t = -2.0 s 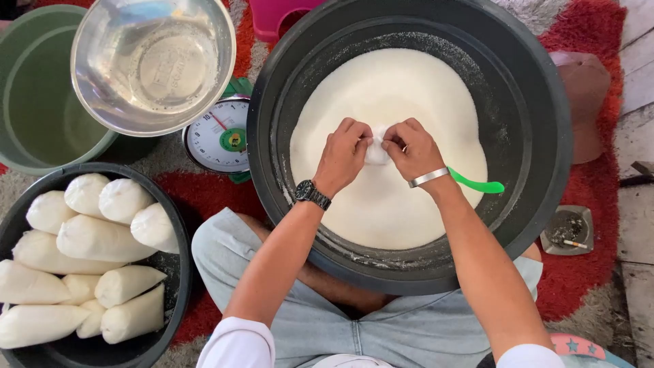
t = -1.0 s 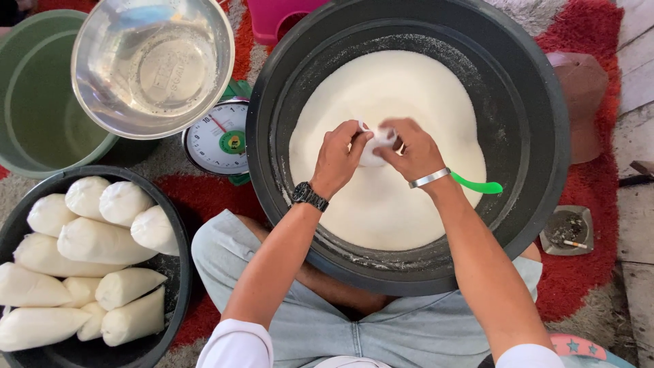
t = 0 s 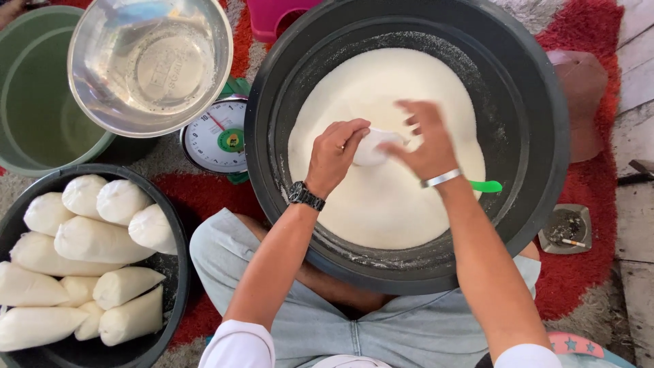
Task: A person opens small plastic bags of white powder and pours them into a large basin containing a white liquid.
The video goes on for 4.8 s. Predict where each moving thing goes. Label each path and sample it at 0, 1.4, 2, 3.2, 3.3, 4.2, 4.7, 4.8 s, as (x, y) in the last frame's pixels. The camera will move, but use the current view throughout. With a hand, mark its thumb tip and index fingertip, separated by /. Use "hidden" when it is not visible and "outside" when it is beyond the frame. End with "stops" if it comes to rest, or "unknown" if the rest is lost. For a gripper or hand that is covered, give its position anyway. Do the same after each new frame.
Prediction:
small plastic bag of white powder: (375, 147) (388, 153) (404, 160) (430, 125) (435, 126) stops
left hand: (364, 131)/(368, 123) (383, 147)/(381, 112) (409, 139)/(425, 135) (380, 103)/(382, 101) (381, 108)/(387, 108) (378, 105)/(385, 100) stops
right hand: (377, 147)/(400, 100) (414, 133)/(411, 125) (431, 123)/(442, 120) (474, 94)/(482, 113) (481, 94)/(495, 110) (499, 98)/(499, 107) stops

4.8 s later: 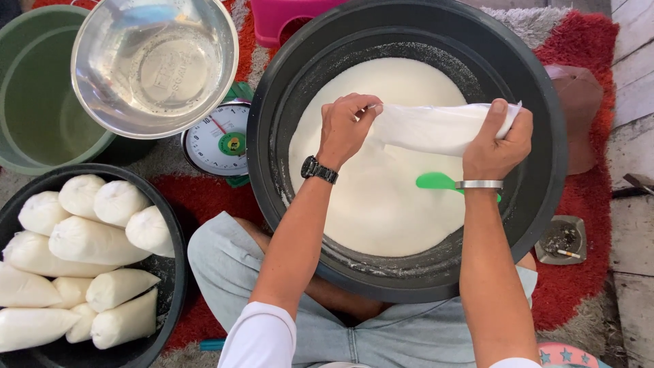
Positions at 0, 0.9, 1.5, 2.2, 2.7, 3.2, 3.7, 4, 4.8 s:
small plastic bag of white powder: (437, 127) (432, 125) (433, 129) (445, 107) (446, 106) (449, 105) (433, 112) (427, 121) (416, 122)
left hand: (378, 107)/(382, 103) (373, 105)/(375, 104) (373, 106)/(375, 104) (373, 101)/(375, 101) (372, 101)/(373, 100) (372, 105)/(374, 102) (367, 119)/(370, 121) (376, 149)/(384, 106) (375, 115)/(383, 107)
right hand: (501, 101)/(496, 114) (502, 105)/(490, 125) (501, 102)/(491, 129) (507, 56)/(516, 82) (505, 54)/(516, 78) (502, 50)/(522, 76) (463, 50)/(486, 72) (446, 59)/(467, 72) (426, 114)/(437, 99)

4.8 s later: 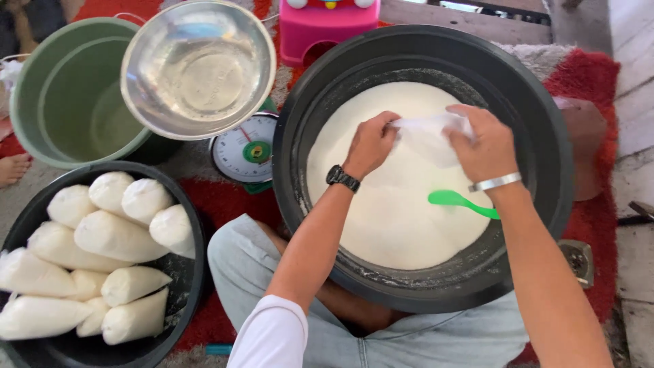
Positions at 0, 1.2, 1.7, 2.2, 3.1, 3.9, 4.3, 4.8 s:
small plastic bag of white powder: (133, 284) (133, 284) (133, 284) (116, 284) (317, 159) (337, 153) (370, 149) (389, 153)
green plastic spoon: (461, 201) (461, 201) (461, 201) (461, 201) (456, 167) (440, 178) (470, 200) (470, 200)
left hand: (393, 130)/(401, 123) (361, 175)/(365, 161) (120, 262)/(72, 255) (125, 284)/(87, 282) (329, 175)/(315, 137) (352, 159)/(337, 131) (383, 163)/(372, 123) (383, 156)/(384, 139)

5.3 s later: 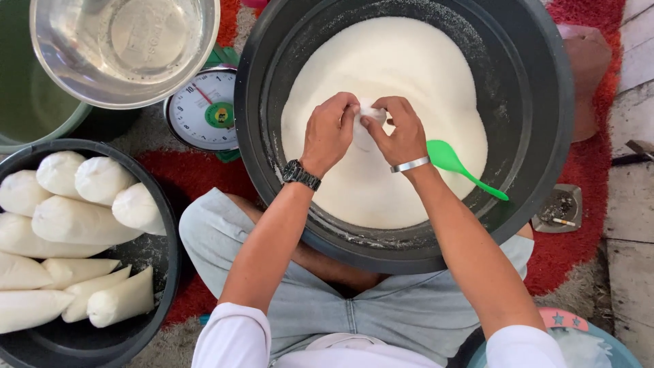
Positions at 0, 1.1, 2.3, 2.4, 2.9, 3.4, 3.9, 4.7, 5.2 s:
small plastic bag of white powder: (369, 123) (365, 135) (367, 135) (367, 135) (368, 134) (365, 133) (366, 133) (370, 128) (377, 134)
left hand: (354, 107)/(358, 108) (357, 117)/(365, 115) (361, 120)/(366, 117) (362, 120)/(365, 118) (362, 124)/(360, 120) (358, 111)/(358, 113) (357, 117)/(367, 116) (354, 114)/(360, 111) (362, 122)/(376, 115)
right hand: (364, 120)/(375, 107) (371, 119)/(369, 116) (375, 120)/(374, 117) (376, 119)/(376, 118) (378, 120)/(378, 118) (373, 122)/(377, 115) (378, 124)/(377, 121) (380, 115)/(384, 115) (376, 130)/(385, 108)

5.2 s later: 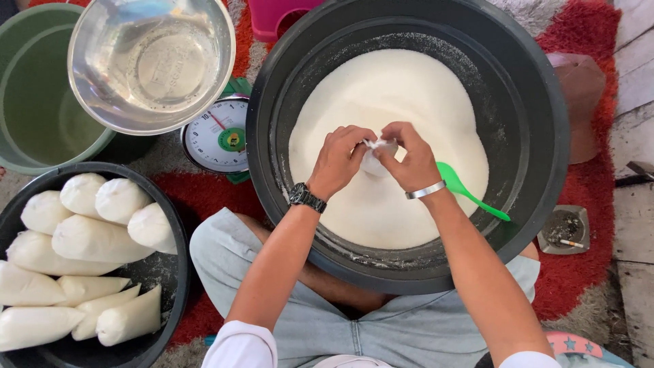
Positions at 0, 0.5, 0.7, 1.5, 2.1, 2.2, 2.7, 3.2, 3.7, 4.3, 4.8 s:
small plastic bag of white powder: (377, 156) (375, 155) (376, 155) (375, 153) (374, 149) (373, 150) (372, 147) (388, 148) (398, 139) (393, 118) (395, 117)
left hand: (363, 146)/(376, 139) (367, 142)/(375, 138) (364, 140)/(371, 135) (365, 143)/(370, 132) (362, 132)/(365, 132) (361, 134)/(364, 132) (352, 133)/(359, 125) (392, 165)/(400, 115) (404, 127)/(405, 125) (404, 89)/(404, 84) (354, 82)/(357, 79)
right hand: (376, 153)/(384, 133) (390, 139)/(379, 135) (373, 158)/(381, 129) (388, 147)/(386, 138) (407, 129)/(430, 91) (380, 151)/(393, 121) (403, 128)/(403, 121) (392, 127)/(393, 123) (417, 105)/(429, 103) (421, 108)/(395, 113) (438, 99)/(430, 109)

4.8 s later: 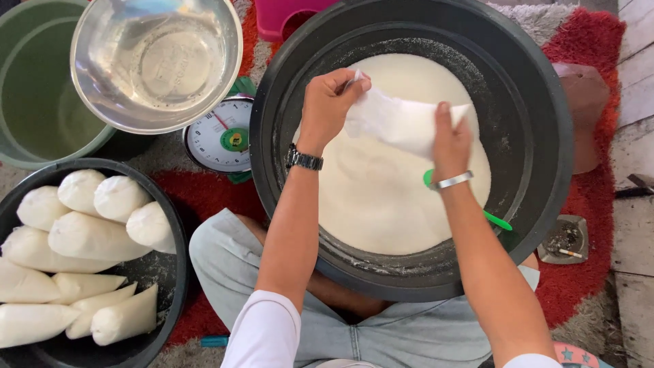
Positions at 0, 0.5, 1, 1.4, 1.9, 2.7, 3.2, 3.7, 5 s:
small plastic bag of white powder: (404, 123) (435, 109) (434, 116) (432, 118) (435, 114) (446, 106) (450, 104) (450, 109) (433, 126)
left hand: (365, 85)/(368, 83) (379, 97)/(379, 92) (377, 98)/(381, 93) (377, 97)/(381, 92) (376, 96)/(380, 93) (380, 95)/(384, 92) (381, 96)/(382, 94) (379, 100)/(382, 98) (382, 148)/(400, 102)
right hand: (446, 107)/(437, 116) (484, 78)/(492, 95) (491, 86)/(491, 105) (499, 93)/(489, 103) (500, 95)/(494, 99) (507, 72)/(513, 76) (508, 65)/(521, 89) (492, 65)/(522, 86) (444, 75)/(446, 72)

